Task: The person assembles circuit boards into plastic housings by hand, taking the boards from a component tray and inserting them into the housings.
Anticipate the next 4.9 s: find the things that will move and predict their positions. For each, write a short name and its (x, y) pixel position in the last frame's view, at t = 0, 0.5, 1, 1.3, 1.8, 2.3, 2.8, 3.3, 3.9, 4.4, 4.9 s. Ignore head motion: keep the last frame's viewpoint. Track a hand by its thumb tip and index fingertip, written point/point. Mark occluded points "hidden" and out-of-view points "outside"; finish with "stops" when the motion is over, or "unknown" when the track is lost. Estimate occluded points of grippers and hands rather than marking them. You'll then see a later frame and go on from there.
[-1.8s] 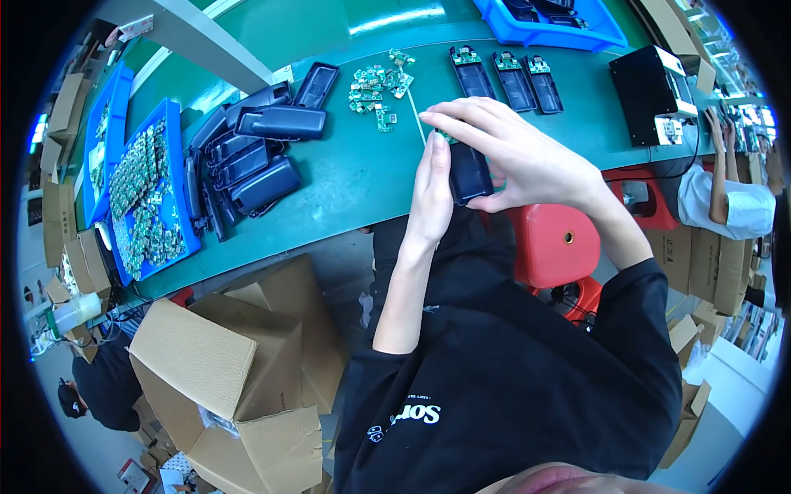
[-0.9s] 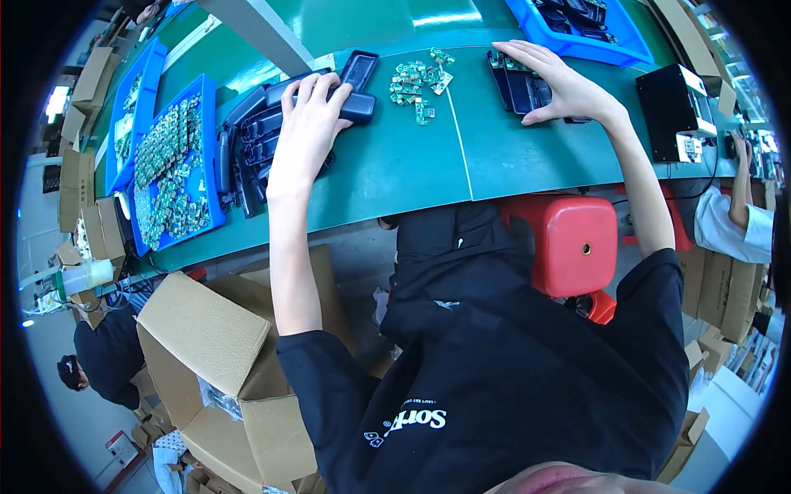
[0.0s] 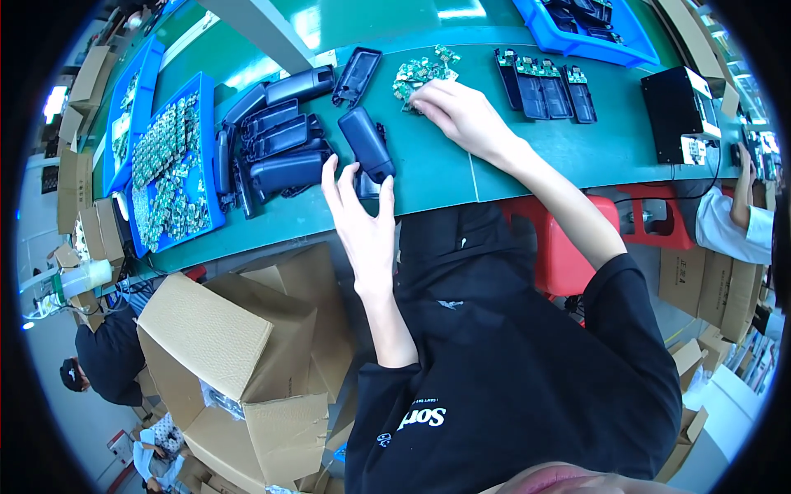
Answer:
dark plastic housing: (367, 184) (365, 157) (377, 156) (411, 162) (435, 164) (449, 173) (452, 174) (458, 176) (467, 176) stops
dark plastic housing: (366, 142) (388, 135) stops
small green circuit board: hidden (390, 108) (393, 138) (424, 160) (448, 151) (446, 149) (449, 148) (454, 154) (463, 156) stops
left hand: (387, 179)/(360, 164) (368, 171)/(345, 152) (377, 157)/(382, 143) (414, 160)/(419, 143) (429, 152)/(437, 140) (438, 157)/(455, 153) (432, 156)/(453, 158) (435, 158)/(459, 167) (437, 152)/(467, 169) unknown
right hand: (417, 111)/(414, 102) (394, 112)/(390, 102) (410, 132)/(392, 114) (445, 156)/(427, 134) (460, 154)/(448, 140) (460, 147)/(454, 131) (462, 154)/(444, 127) (470, 165)/(447, 123) (473, 172)/(454, 136) (475, 172)/(454, 130) (477, 169)/(456, 127)

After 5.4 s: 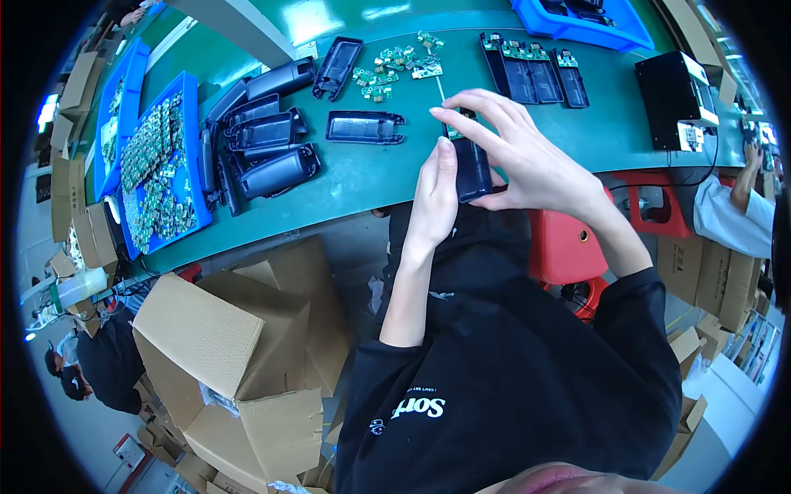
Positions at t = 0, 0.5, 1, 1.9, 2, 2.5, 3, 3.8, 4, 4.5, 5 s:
dark plastic housing: (468, 161) (474, 96) (464, 82) (464, 82) (464, 82) (464, 82) (464, 82) (464, 82) (464, 82) (464, 82) hidden
dark plastic housing: (365, 127) (371, 134) (360, 172) (397, 181) (405, 182) (412, 188) (414, 186) (445, 177) (466, 168) (483, 85) (473, 80)
small green circuit board: (456, 127) (467, 69) (467, 67) (467, 67) (467, 67) (467, 67) (467, 67) (467, 67) (467, 67) hidden hidden
small green circuit board: hidden hidden hidden (391, 159) (391, 157) (394, 165) (411, 156) (435, 149) (454, 137) (478, 59) (473, 61)
left hand: (438, 135)/(473, 143) (380, 145)/(366, 118) (374, 161)/(361, 155) (375, 159)/(395, 136) (375, 161)/(402, 136) (395, 164)/(412, 138) (395, 161)/(415, 140) (419, 150)/(451, 140) (434, 140)/(448, 123) (405, 149)/(403, 132) (342, 98)/(333, 83)
right hand: (482, 188)/(439, 110) (486, 127)/(445, 49) (399, 99)/(381, 87) (402, 151)/(394, 135) (408, 151)/(399, 135) (416, 160)/(403, 148) (418, 150)/(401, 129) (460, 201)/(431, 120) (480, 197)/(445, 112) (489, 118)/(465, 36) (472, 90)/(457, 33)

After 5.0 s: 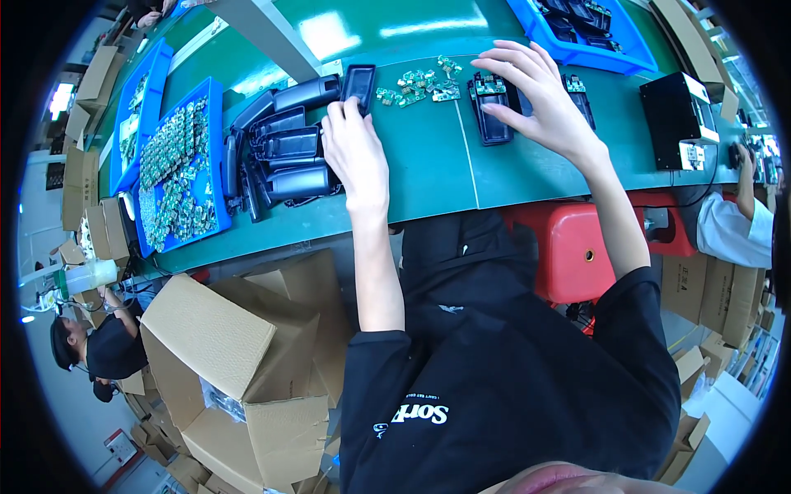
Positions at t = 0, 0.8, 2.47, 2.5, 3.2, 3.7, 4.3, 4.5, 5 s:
dark plastic housing: (357, 90) (407, 167) (443, 188) (443, 189) (450, 192) (448, 191) (450, 196) (453, 193) (458, 196)
small green circuit board: hidden hidden (436, 166) (436, 167) (445, 167) (447, 167) (447, 172) (450, 167) (457, 173)
left hand: (365, 115)/(357, 100) (402, 166)/(385, 153) (440, 176)/(439, 146) (439, 176)/(440, 147) (434, 174)/(448, 156) (428, 170)/(449, 156) (429, 173)/(456, 157) (428, 170)/(459, 155) (437, 172)/(465, 160)
right hand: (487, 113)/(475, 59) (383, 108)/(381, 93) (451, 160)/(449, 148) (450, 161)/(449, 149) (459, 168)/(455, 147) (463, 180)/(437, 136) (467, 183)/(447, 142) (468, 179)/(445, 137) (475, 185)/(453, 147)

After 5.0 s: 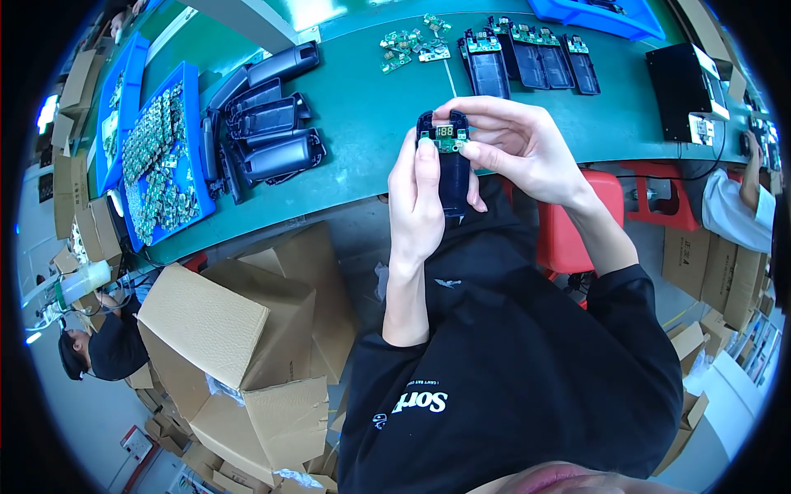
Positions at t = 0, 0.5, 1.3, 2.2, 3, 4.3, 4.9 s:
dark plastic housing: (447, 164) (447, 163) (434, 113) (429, 101) stops
dark plastic housing: (283, 156) (283, 156) (283, 156) (269, 147) (392, 133) (430, 169) (428, 173)
small green circuit board: (445, 138) (444, 134) (421, 86) stops
small green circuit board: hidden hidden hidden (407, 39) (459, 83) (417, 147) (418, 147)
left hand: (422, 138)/(454, 125) (421, 139)/(455, 127) (334, 146)/(313, 119) (292, 155)/(255, 130) (384, 140)/(367, 116) (429, 157)/(431, 129) (415, 156)/(424, 130)
right hand: (466, 151)/(440, 110) (465, 148)/(438, 108) (449, 145)/(393, 70) (406, 44)/(408, 29) (449, 89)/(443, 76) (432, 146)/(430, 130) (436, 153)/(436, 139)

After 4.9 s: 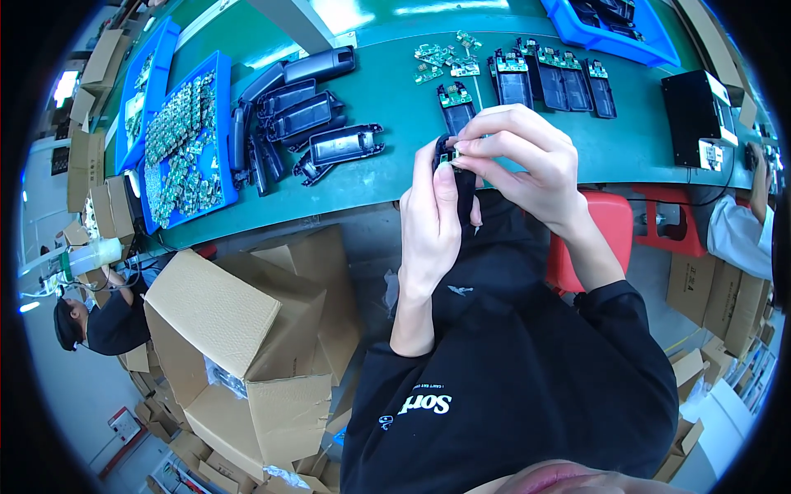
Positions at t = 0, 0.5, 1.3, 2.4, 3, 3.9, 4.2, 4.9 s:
dark plastic housing: (456, 180) (479, 177) (497, 177) (480, 149) (510, 177) (510, 179) (517, 182) (540, 178)
small green circuit board: (450, 156) (476, 153) (489, 164) (491, 186) (507, 152) (509, 157) (516, 161) (533, 153)
left hand: (446, 163)/(455, 140) (453, 150)/(484, 145) (470, 146)/(501, 142) (455, 155)/(459, 121) (489, 155)/(509, 135) (491, 155)/(513, 148) (498, 158)/(519, 153) (518, 164)/(524, 153)
right hand: (465, 163)/(468, 150) (496, 165)/(471, 116) (509, 191)/(503, 125) (500, 197)/(503, 180) (521, 158)/(520, 142) (533, 167)/(515, 135) (533, 171)/(518, 134) (539, 218)/(531, 137)

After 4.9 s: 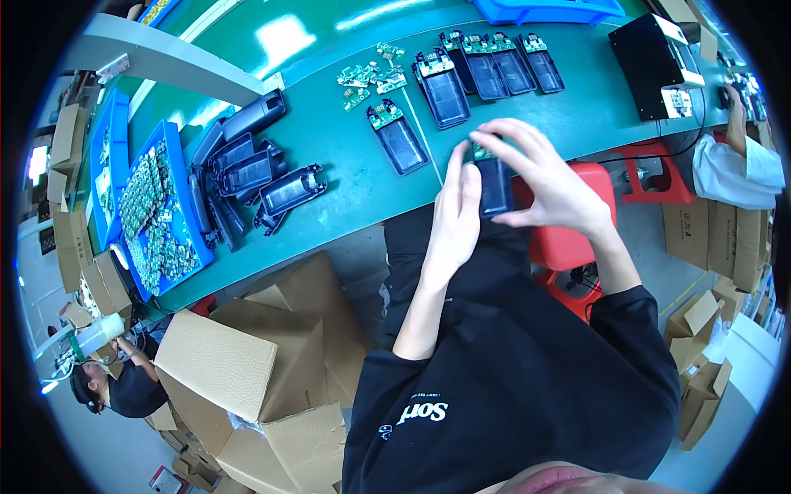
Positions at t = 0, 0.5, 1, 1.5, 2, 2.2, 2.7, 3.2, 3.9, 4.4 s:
dark plastic housing: (491, 178) (499, 138) stops
dark plastic housing: (292, 190) (299, 188) (315, 179) (321, 184) (326, 185) (330, 187) (330, 187) (330, 187) (323, 188) (318, 197)
small green circuit board: (482, 151) (493, 113) (492, 113) (487, 113) (490, 110) (493, 109) (491, 110) (498, 109) (498, 109) hidden
small green circuit board: hidden hidden hidden hidden hidden hidden hidden hidden (364, 54) (377, 81)
left hand: (466, 168)/(475, 152) (308, 201)/(289, 176) (316, 196)/(306, 176) (328, 195)/(309, 174) (330, 198)/(316, 176) (434, 205)/(427, 172) (519, 183)/(519, 150) (397, 188)/(372, 166) (333, 187)/(298, 176) (333, 187)/(299, 182)
right hand: (505, 214)/(475, 136) (516, 184)/(493, 109) (512, 158)/(505, 111) (497, 112)/(493, 99) (499, 107)/(500, 99) (498, 106)/(498, 98) (499, 107)/(500, 97) (500, 94)/(494, 80) (366, 59)/(363, 43) (375, 98)/(366, 86)

